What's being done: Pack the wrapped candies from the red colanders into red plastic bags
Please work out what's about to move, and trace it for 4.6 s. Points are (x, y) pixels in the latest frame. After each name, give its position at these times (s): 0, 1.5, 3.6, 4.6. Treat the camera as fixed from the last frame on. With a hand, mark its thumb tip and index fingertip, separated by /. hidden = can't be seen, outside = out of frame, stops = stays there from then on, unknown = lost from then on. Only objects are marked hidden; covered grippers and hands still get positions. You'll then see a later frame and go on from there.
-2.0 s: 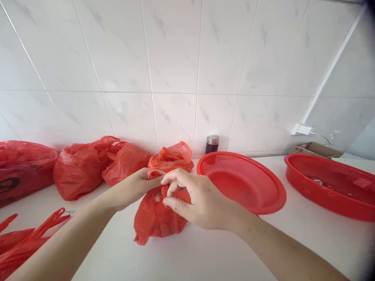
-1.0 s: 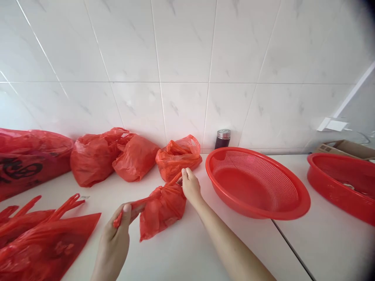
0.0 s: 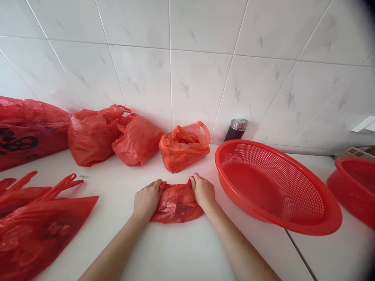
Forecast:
red plastic bag of candies: (176, 204) (178, 201) hidden (42, 268)
left hand: (162, 185)/(162, 191) (174, 190)/(174, 184) unknown
right hand: (192, 178)/(192, 182) (184, 186)/(186, 182) (186, 182)/(185, 185) (185, 184)/(185, 187)

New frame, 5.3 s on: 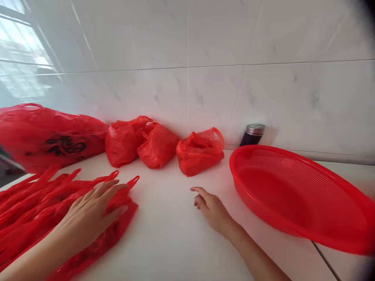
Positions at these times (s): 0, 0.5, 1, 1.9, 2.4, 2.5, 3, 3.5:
red plastic bag of candies: (108, 222) hidden hidden hidden (118, 207) stops
red plastic bag: hidden hidden hidden hidden (197, 159) (203, 189) (196, 202) (204, 204)
red plastic colander: (302, 195) (306, 183) outside outside stops
bundle of folded red plastic bags: hidden hidden hidden hidden (214, 155) (223, 175) (260, 140) (197, 143)
left hand: (123, 203)/(126, 186) (191, 157)/(190, 148) unknown
right hand: (198, 198)/(191, 193) (316, 236)/(300, 219) (335, 215)/(320, 204) (204, 181)/(199, 171) (217, 150)/(211, 146) (223, 167)/(215, 161) (283, 133)/(281, 137) (198, 136)/(201, 133)

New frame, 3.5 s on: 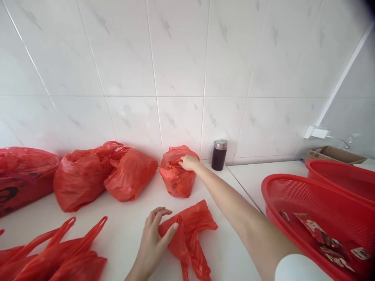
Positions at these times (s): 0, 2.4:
red plastic bag: (187, 230) (203, 271)
bundle of folded red plastic bags: (175, 164) (183, 163)
left hand: (174, 222)/(172, 214) outside
right hand: (175, 157)/(177, 154) outside/(219, 256)

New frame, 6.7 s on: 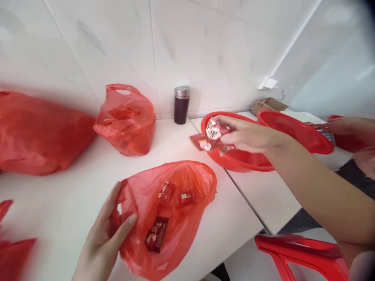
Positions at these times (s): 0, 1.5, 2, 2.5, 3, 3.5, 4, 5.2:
red plastic bag: (165, 215) (154, 219) (145, 227) (111, 202) (97, 239) (71, 228) (120, 197) (141, 196)
handful of wrapped candies: (210, 137) (163, 203) (162, 201) hidden hidden hidden hidden hidden
left hand: (134, 209)/(118, 185) (125, 215)/(89, 192) unknown
right hand: (214, 146)/(204, 136) (194, 167)/(189, 164) (222, 175)/(219, 179) (218, 114)/(206, 124) unknown

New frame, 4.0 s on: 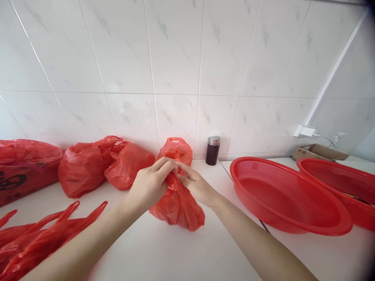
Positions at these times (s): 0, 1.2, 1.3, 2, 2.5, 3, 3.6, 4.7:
red plastic bag: (178, 205) (179, 220) (179, 220) (184, 213) (186, 214) (185, 218) (184, 219) (181, 220)
left hand: (159, 179)/(175, 175) (173, 194)/(180, 182) (172, 195)/(179, 183) unknown
right hand: (177, 171)/(169, 166) (186, 188)/(186, 192) (186, 188)/(185, 193) (192, 188)/(193, 189) (194, 185)/(194, 187) (189, 199)/(190, 192) (186, 195)/(188, 190) (190, 180)/(195, 185)

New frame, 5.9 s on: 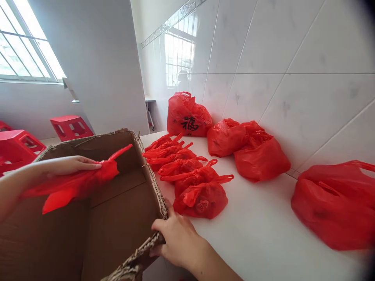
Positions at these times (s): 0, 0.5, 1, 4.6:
red plastic bag: (76, 184) (126, 173) (137, 169) (137, 169)
left hand: (107, 162)/(105, 171) (130, 162)/(128, 163) (155, 139)/(156, 134) unknown
right hand: (152, 256)/(151, 229) (167, 244)/(164, 222) (155, 262)/(161, 243) (155, 262)/(158, 236)

